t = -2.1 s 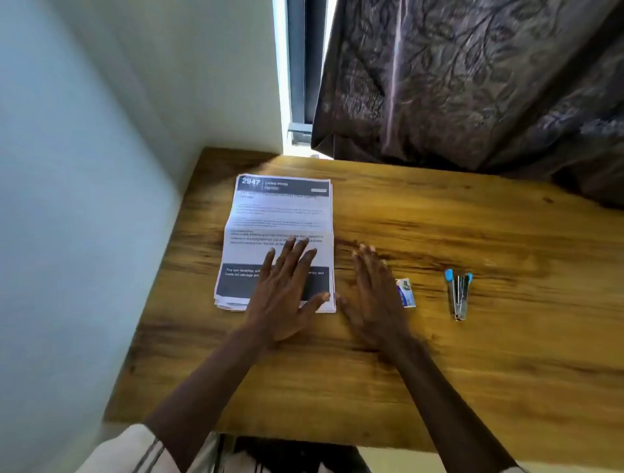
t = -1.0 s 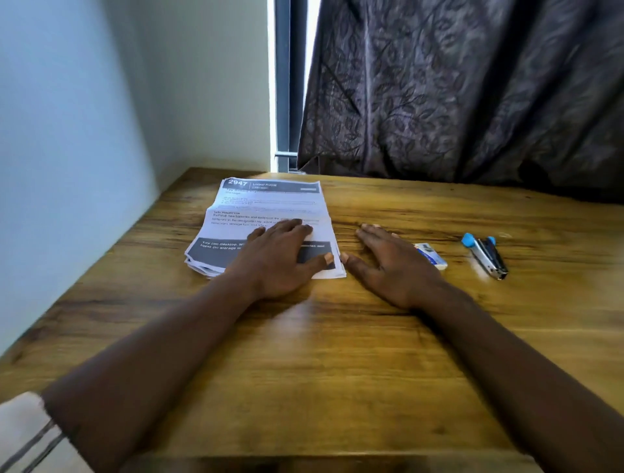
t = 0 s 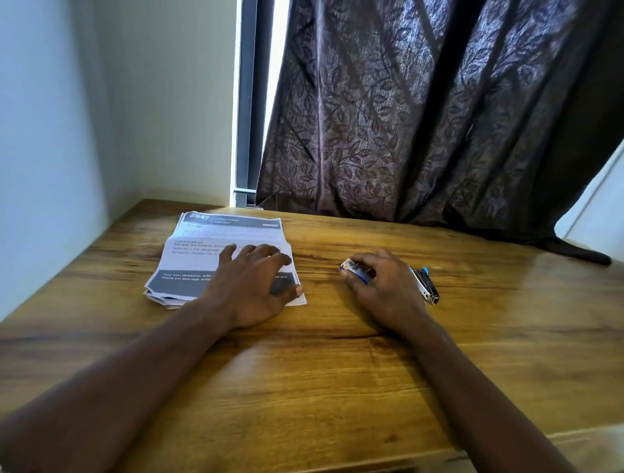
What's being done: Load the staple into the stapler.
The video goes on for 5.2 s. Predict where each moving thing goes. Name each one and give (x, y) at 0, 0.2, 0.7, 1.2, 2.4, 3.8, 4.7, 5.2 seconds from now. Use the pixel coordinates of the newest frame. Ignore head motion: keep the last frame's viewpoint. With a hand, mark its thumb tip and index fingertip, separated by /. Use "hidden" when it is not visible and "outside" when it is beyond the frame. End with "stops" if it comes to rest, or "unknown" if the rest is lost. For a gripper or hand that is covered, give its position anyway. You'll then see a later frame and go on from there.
metal stapler with blue tips: (425, 284) (425, 284) (419, 276) (402, 260) (332, 254) (347, 259) (316, 289) (321, 302)
left hand: (303, 283)/(293, 256) (331, 281)/(324, 250) (337, 289)/(331, 264) (337, 281)/(333, 252) (330, 254)/(329, 248) (309, 229)/(314, 228) (298, 230)/(313, 222) (306, 243)/(315, 236)
right hand: (341, 271)/(350, 256) (338, 280)/(346, 263) (409, 268)/(431, 264) (395, 262)/(402, 254) (332, 266)/(332, 243) (367, 238)/(358, 233) (298, 230)/(282, 255) (301, 243)/(286, 262)

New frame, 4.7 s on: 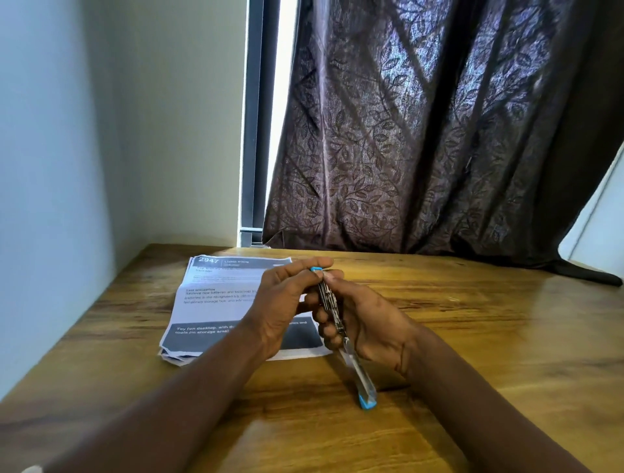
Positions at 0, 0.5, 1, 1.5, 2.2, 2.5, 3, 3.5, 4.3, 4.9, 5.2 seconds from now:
metal stapler with blue tips: (343, 336) (348, 349) (345, 351) (341, 351) (352, 355) (353, 356) (345, 356) (327, 347) (328, 332) stops
left hand: (320, 273)/(334, 264) (328, 286)/(336, 278) (323, 297)/(333, 288) (321, 293)/(331, 290) (309, 292)/(334, 289) (323, 298)/(335, 290) (316, 295)/(326, 292) (301, 287)/(311, 282) (307, 282)/(318, 268) (317, 299)/(322, 269) (320, 307)/(325, 273)
right hand: (321, 274)/(307, 302) (324, 287)/(309, 308) (321, 292)/(311, 312) (323, 295)/(306, 314) (322, 292)/(311, 310) (323, 296)/(313, 313) (321, 306)/(307, 310) (322, 324)/(314, 323) (316, 312)/(314, 286) (314, 320)/(313, 285) (315, 319)/(313, 285)

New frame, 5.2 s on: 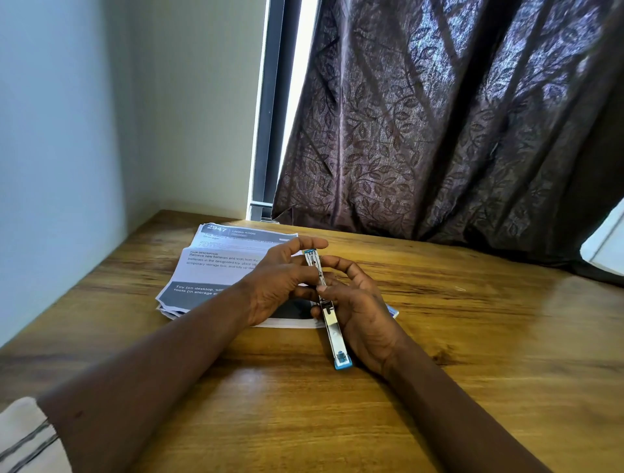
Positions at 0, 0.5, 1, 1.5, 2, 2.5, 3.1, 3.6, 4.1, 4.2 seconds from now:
metal stapler with blue tips: (328, 309) (327, 310) (331, 304) (329, 303) (323, 305) (321, 308) (325, 306) (402, 302) (442, 330) (441, 331)
left hand: (321, 282)/(328, 249) (318, 279)/(328, 249) (331, 283)/(322, 242) (330, 276)/(324, 265) (321, 274)/(324, 271) (319, 285)/(322, 276) (325, 275)/(326, 274) (346, 297)/(347, 296) (350, 307)/(350, 306) (350, 308)/(349, 306)
right hand: (313, 292)/(315, 259) (313, 294)/(314, 260) (326, 302)/(329, 259) (320, 301)/(331, 256) (324, 307)/(329, 256) (323, 309)/(331, 253) (321, 301)/(333, 254) (396, 287)/(400, 255) (427, 307)/(422, 287) (425, 308)/(417, 294)

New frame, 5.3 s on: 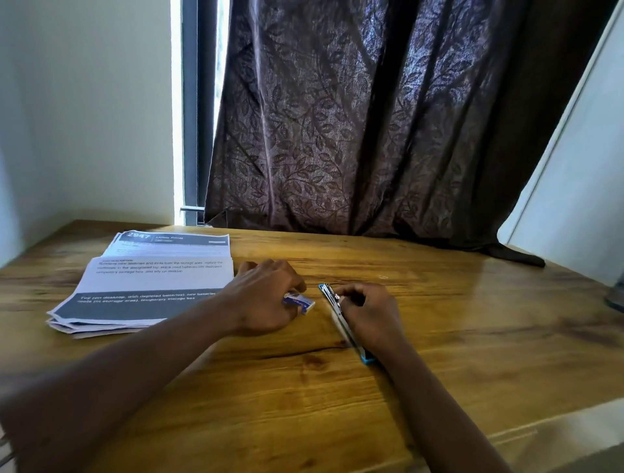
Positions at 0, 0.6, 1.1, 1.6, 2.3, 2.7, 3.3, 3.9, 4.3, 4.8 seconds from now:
metal stapler with blue tips: (344, 323) (317, 292) hidden hidden hidden hidden hidden hidden hidden hidden
small blue and white staple box: (298, 302) (267, 280) (207, 254) (223, 260) (246, 262) (240, 272) (243, 284) (241, 285) (241, 287) (246, 283)
left hand: (303, 304)/(310, 281) (283, 288)/(291, 264) (246, 272)/(248, 245) (247, 277)/(249, 247) (234, 260)/(242, 247) (242, 271)/(246, 266) (245, 290)/(246, 283) (241, 280)/(241, 281) (245, 284)/(237, 288) (242, 271)/(241, 280)
right hand: (344, 297)/(333, 291) (315, 267)/(305, 257) (256, 268)/(249, 251) (262, 279)/(259, 260) (282, 272)/(276, 257) (275, 276)/(270, 264) (276, 286)/(264, 275) stops

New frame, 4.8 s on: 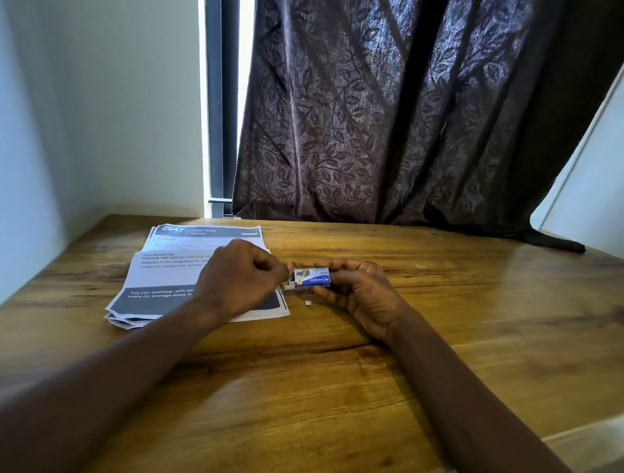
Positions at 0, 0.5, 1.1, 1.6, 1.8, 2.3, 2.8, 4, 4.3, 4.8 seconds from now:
small blue and white staple box: (311, 277) (312, 279) (324, 267) (332, 265) (333, 266) (335, 264) (321, 267) stops
short strip of staples: hidden hidden (288, 268) (294, 296) stops
left hand: (288, 264)/(286, 272) (288, 274)/(285, 279) (283, 263)/(284, 270) (294, 287)/(290, 293) (301, 284)/(296, 285) (312, 301)/(310, 295) (297, 258)/(298, 255) (291, 267)/(297, 257) (290, 270)/(293, 259) (282, 267)/(290, 259)
right hand: (324, 278)/(313, 269) (323, 279)/(313, 271) (335, 271)/(331, 262) (342, 270)/(339, 260) (342, 270)/(339, 261) (341, 270)/(337, 259) (328, 271)/(323, 260) (329, 279)/(316, 267) (330, 278)/(316, 269) (332, 278)/(320, 266)

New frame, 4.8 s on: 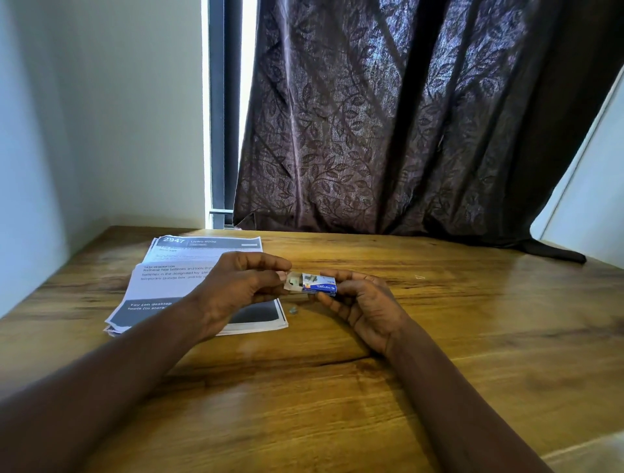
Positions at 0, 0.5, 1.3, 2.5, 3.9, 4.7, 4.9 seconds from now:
metal stapler with blue tips: hidden hidden hidden (372, 300) (337, 341) (337, 347) (336, 347)
small blue and white staple box: (317, 284) (315, 284) (313, 272) (307, 296) stops
short strip of staples: (293, 310) (293, 310) (293, 310) (299, 311) (307, 273) (308, 284) (308, 289)
left hand: (281, 279)/(289, 271) (291, 283)/(292, 277) (297, 276)/(305, 254) (303, 302)/(305, 296) (302, 272)/(305, 266) (305, 281)/(302, 278) (304, 286)/(298, 285)
right hand: (331, 290)/(319, 278) (328, 288)/(316, 276) (325, 278)/(322, 262) (363, 296)/(386, 302) (312, 274)/(300, 297) (308, 288)/(292, 294) (313, 300)/(300, 280)

